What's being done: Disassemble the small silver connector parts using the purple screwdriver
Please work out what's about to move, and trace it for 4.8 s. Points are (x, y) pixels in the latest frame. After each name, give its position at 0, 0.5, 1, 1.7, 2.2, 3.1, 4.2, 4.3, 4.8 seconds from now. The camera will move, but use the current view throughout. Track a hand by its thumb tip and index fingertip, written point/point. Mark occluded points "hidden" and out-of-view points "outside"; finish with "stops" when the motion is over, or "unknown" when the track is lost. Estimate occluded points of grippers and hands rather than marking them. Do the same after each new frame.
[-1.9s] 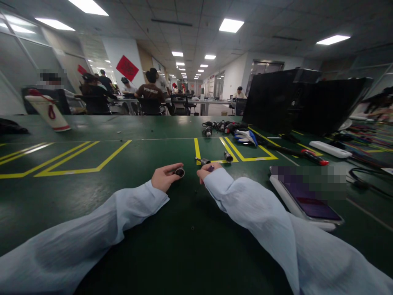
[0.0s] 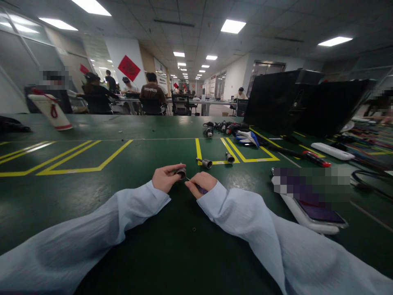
purple screwdriver: (199, 188) (203, 184) (208, 197) (202, 200) (207, 180) (209, 182) (208, 181) stops
left hand: (185, 175)/(185, 165) (185, 174)/(185, 166) (185, 175)/(185, 167) (184, 176)/(181, 165) (185, 175)/(184, 165) (187, 178)/(186, 167) (191, 175)/(187, 170) (191, 175)/(187, 171) (188, 175)/(185, 173)
right hand: (186, 183)/(189, 189) (196, 172)/(200, 188) (196, 181)/(209, 200) (195, 179)/(202, 201) (197, 173)/(195, 183) (196, 173)/(196, 186) (195, 173)/(195, 183) stops

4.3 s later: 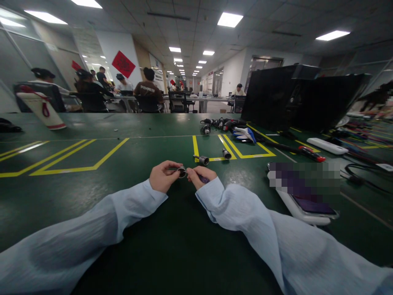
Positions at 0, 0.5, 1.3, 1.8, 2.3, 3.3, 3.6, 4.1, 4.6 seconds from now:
purple screwdriver: (201, 177) (199, 178) (195, 183) (194, 183) (193, 185) (195, 185) (195, 185) (197, 183) (189, 187)
small silver connector: (182, 172) (179, 173) (179, 173) (179, 173) (178, 173) (179, 174) (179, 175) (159, 159) (148, 154)
left hand: (185, 172)/(181, 168) (182, 172)/(179, 170) (180, 172)/(178, 169) (180, 172)/(178, 170) (179, 172)/(177, 170) (179, 173)/(176, 172) (180, 173)/(177, 172) (161, 157)/(158, 155) unknown
right hand: (188, 170)/(187, 180) (187, 171)/(186, 178) (187, 179)/(186, 181) (186, 180)/(185, 181) (186, 182)/(183, 184) (187, 182)/(186, 184) (187, 181)/(185, 183) (186, 181)/(186, 183) (180, 190)/(179, 188)

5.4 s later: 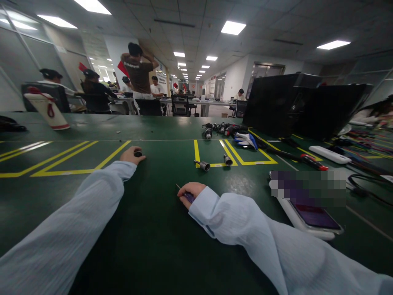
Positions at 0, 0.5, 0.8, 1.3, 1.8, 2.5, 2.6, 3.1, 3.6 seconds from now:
purple screwdriver: (187, 195) (185, 195) (188, 189) (191, 189) (185, 183) (183, 185) (184, 185) (189, 191) (189, 192)
small silver connector: (138, 153) (140, 155) (149, 165) (168, 183) (168, 181) (168, 184) (168, 185) (169, 189) (171, 191)
left hand: (145, 157)/(141, 150) (150, 158)/(148, 154) (158, 172)/(152, 167) (178, 186)/(172, 185) (178, 183)/(172, 185) (178, 183)/(173, 186) (178, 184)/(173, 187) (179, 187)/(174, 190) (181, 191)/(177, 192)
right hand: (181, 199)/(178, 197) (178, 199)/(175, 197) (179, 192)/(176, 192) (182, 186)/(178, 189) (185, 181)/(181, 186) (186, 181)/(184, 186) (187, 181)/(185, 186) (188, 183)/(186, 191) (191, 185)/(186, 194)

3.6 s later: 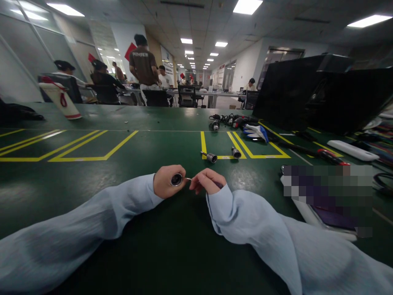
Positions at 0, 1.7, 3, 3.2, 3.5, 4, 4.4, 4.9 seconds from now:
purple screwdriver: (195, 181) hidden (201, 181) (200, 180) (198, 179) (209, 159) (232, 150) (232, 151)
small silver connector: (176, 179) (180, 180) (179, 179) (179, 179) (179, 178) (184, 160) (218, 135) (220, 142)
small silver connector: (211, 157) (211, 157) (211, 157) (211, 157) (211, 157) (211, 157) (211, 157) (219, 153)
left hand: (186, 180)/(182, 181) (188, 181)/(184, 183) (187, 180)/(184, 181) (188, 180)/(183, 181) (190, 180)/(184, 179) (192, 159)/(189, 159) (220, 141)/(220, 135) (223, 159)/(227, 145)

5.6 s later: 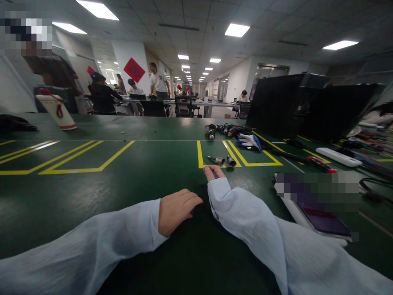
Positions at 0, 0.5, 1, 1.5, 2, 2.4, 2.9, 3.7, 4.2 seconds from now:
purple screwdriver: (214, 173) (209, 179) (212, 182) (207, 187) (208, 186) (205, 188) (200, 194) (204, 193) (197, 198)
small silver connector: (194, 174) (171, 186) (166, 180) (178, 191) (178, 185) (179, 190) (179, 191) (177, 194) (177, 194)
left hand: (191, 211)/(202, 204) (188, 202)/(196, 201) (174, 197)/(186, 197) (177, 196)/(184, 187) (179, 193)/(181, 179) (182, 200)/(181, 183) (183, 195)/(180, 185) (181, 192)/(180, 186) (180, 192)/(180, 187)
right hand: (205, 167)/(204, 170) (201, 178)/(201, 177) (204, 170)/(207, 185) (197, 180)/(199, 195) (203, 175)/(202, 188) (196, 185)/(194, 190) (190, 193)/(189, 199) (194, 192)/(193, 198) (187, 197)/(185, 201)

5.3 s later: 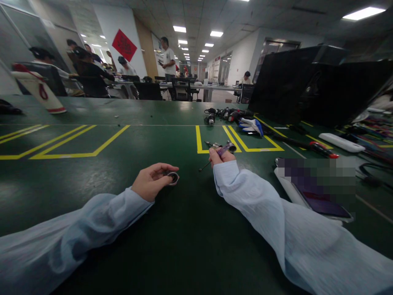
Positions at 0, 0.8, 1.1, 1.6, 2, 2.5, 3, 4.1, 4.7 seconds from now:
purple screwdriver: (215, 157) (211, 161) (206, 164) (201, 176) (197, 185) (194, 192) (191, 197) (225, 143) (221, 146)
right hand: (210, 148)/(210, 159) (205, 153)/(207, 164) (206, 152)/(204, 163) (190, 175)/(187, 180) (185, 184)/(182, 185) (182, 190)/(180, 192) (180, 193)/(178, 195) (218, 137)/(216, 144) (215, 142)/(214, 148)

